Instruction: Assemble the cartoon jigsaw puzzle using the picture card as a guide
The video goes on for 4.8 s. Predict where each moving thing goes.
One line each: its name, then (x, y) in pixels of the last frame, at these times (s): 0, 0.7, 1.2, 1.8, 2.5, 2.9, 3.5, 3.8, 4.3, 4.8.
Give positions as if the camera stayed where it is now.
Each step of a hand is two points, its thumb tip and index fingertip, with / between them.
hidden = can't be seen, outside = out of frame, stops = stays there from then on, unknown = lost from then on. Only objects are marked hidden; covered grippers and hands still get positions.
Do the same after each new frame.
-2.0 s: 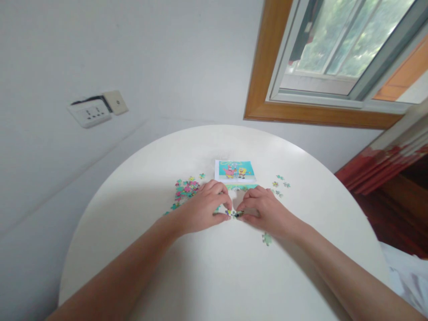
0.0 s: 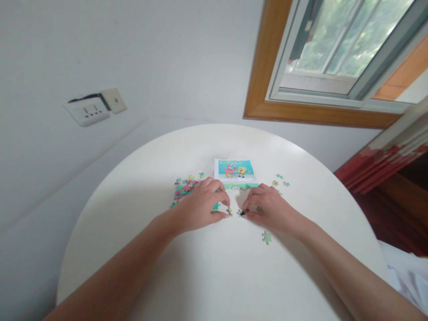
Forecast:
yellow and green puzzle piece: (275, 183) (275, 183) (276, 182) (237, 200) (234, 211) (234, 212) (232, 211) (230, 211) (234, 207) (234, 209)
left hand: (225, 214)/(227, 208) (229, 214)/(230, 208) (228, 206)/(231, 200) (232, 200)/(233, 201) (225, 209)/(223, 212) (225, 209)/(222, 211) (225, 209)/(222, 212) (224, 206)/(222, 209) (229, 202)/(229, 204) (230, 214)/(230, 206)
right hand: (247, 214)/(242, 212) (286, 181)/(282, 181) (279, 183)/(278, 183) (243, 198)/(244, 200) (239, 216)/(233, 211) (239, 215)/(234, 212) (239, 213)/(234, 211) (236, 214)/(232, 210) (240, 205)/(236, 208) (241, 205)/(239, 209)

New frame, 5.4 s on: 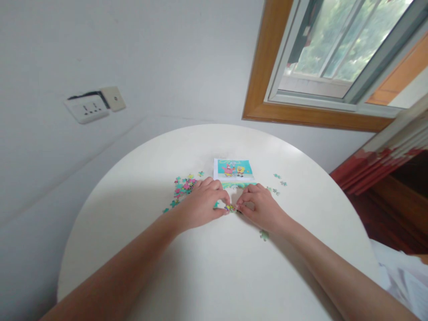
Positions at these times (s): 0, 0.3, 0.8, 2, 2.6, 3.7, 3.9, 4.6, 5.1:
left hand: (226, 211)/(228, 206) (226, 211)/(228, 206) (224, 208)/(228, 205) (228, 211)/(228, 205) (227, 211)/(229, 205) (227, 210)/(229, 206) (227, 210)/(229, 205) (227, 201)/(231, 199) (227, 194)/(232, 193)
right hand: (240, 205)/(237, 209) (238, 206)/(237, 208) (239, 205)/(239, 205) (248, 213)/(243, 209) (250, 211)/(243, 210) (251, 210)/(244, 208) (252, 210)/(245, 209) (292, 178)/(284, 179) (282, 191)/(275, 189)

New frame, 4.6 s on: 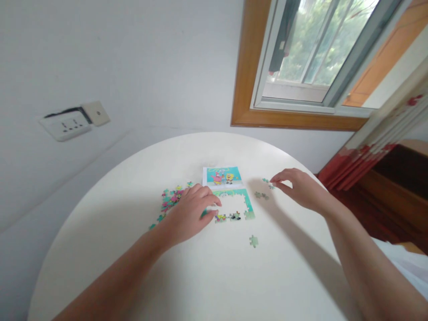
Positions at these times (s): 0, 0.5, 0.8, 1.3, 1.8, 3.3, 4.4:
pale blue-green puzzle piece: (265, 196) (265, 194) (264, 194) (246, 204) (229, 213) (225, 217) (226, 217)
left hand: (215, 211)/(220, 209) (214, 204)/(220, 202) (215, 204)/(220, 203) (219, 220)/(223, 215) stops
right hand: (277, 183)/(271, 184) (270, 196)/(264, 194) (270, 196)/(266, 195) (252, 204)/(245, 203) (235, 211)/(229, 211) (232, 220)/(227, 215) (230, 221)/(226, 216)

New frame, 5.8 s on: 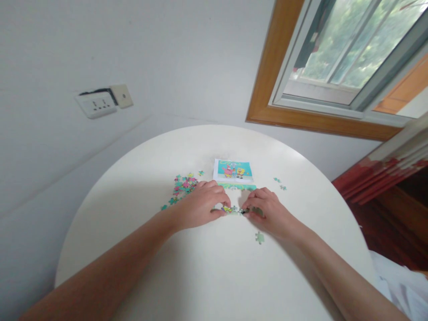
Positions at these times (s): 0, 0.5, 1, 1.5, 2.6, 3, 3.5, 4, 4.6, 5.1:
light green puzzle piece: (259, 238) (259, 238) (259, 238) (259, 238) (259, 238) (259, 238) (259, 238) (259, 231) (251, 208) (252, 207)
left hand: (226, 212)/(228, 209) (225, 212)/(229, 209) (224, 212)/(229, 209) (225, 204)/(230, 202) (223, 199)/(231, 198) (219, 193)/(226, 193) (220, 194)/(226, 194) (226, 201)/(234, 202) (235, 214)/(245, 216) (236, 216)/(247, 216)
right hand: (248, 213)/(242, 210) (246, 213)/(242, 209) (249, 213)/(241, 212) (264, 200)/(255, 200) (291, 187)/(283, 184) (290, 187)/(283, 185) (270, 239)/(259, 231) (264, 231)/(263, 230) (254, 205)/(252, 208) (256, 203)/(254, 206)

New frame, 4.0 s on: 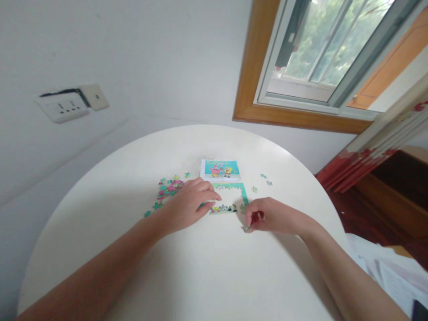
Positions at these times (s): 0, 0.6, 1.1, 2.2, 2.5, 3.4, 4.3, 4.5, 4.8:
light green puzzle piece: (247, 228) (239, 206) stops
left hand: (213, 202)/(221, 202) (223, 214)/(233, 215) (223, 216)/(234, 215) (228, 220)/(240, 213) (231, 222)/(241, 211) (230, 221)/(239, 211) (208, 215)/(211, 207) (208, 214)/(209, 208) (209, 211)/(209, 208)
right hand: (251, 228)/(250, 227) (241, 203)/(239, 207) (244, 201)/(242, 204) (251, 209)/(243, 206) (250, 210)/(241, 208) (249, 210)/(239, 208) (253, 209)/(241, 213) (254, 206)/(241, 210) (255, 206)/(241, 209)

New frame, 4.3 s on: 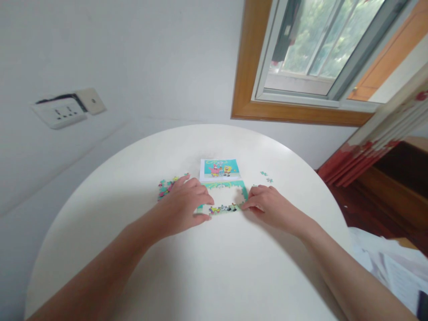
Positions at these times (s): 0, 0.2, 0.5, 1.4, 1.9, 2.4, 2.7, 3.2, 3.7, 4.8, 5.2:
pale green puzzle piece: hidden hidden hidden (254, 187) (254, 187) (254, 187) (254, 187) (254, 187) (257, 186) (243, 182) (217, 191)
left hand: (209, 215)/(211, 207) (209, 214)/(209, 208) (209, 211)/(210, 208) (206, 211)/(208, 208) (207, 211)/(208, 209) (204, 199)/(206, 198) (205, 198)/(208, 198) (204, 198)/(208, 198) (204, 199)/(208, 199) (208, 200)/(212, 200) (210, 205)/(211, 194)
right hand: (254, 207)/(242, 212) (254, 205)/(242, 209) (256, 204)/(241, 208) (264, 201)/(253, 203) (261, 203)/(251, 206) (272, 173)/(268, 171) (265, 174)/(266, 173) (265, 175)/(265, 172) (257, 187)/(257, 186) (240, 186)/(240, 183) (208, 196)/(220, 190)

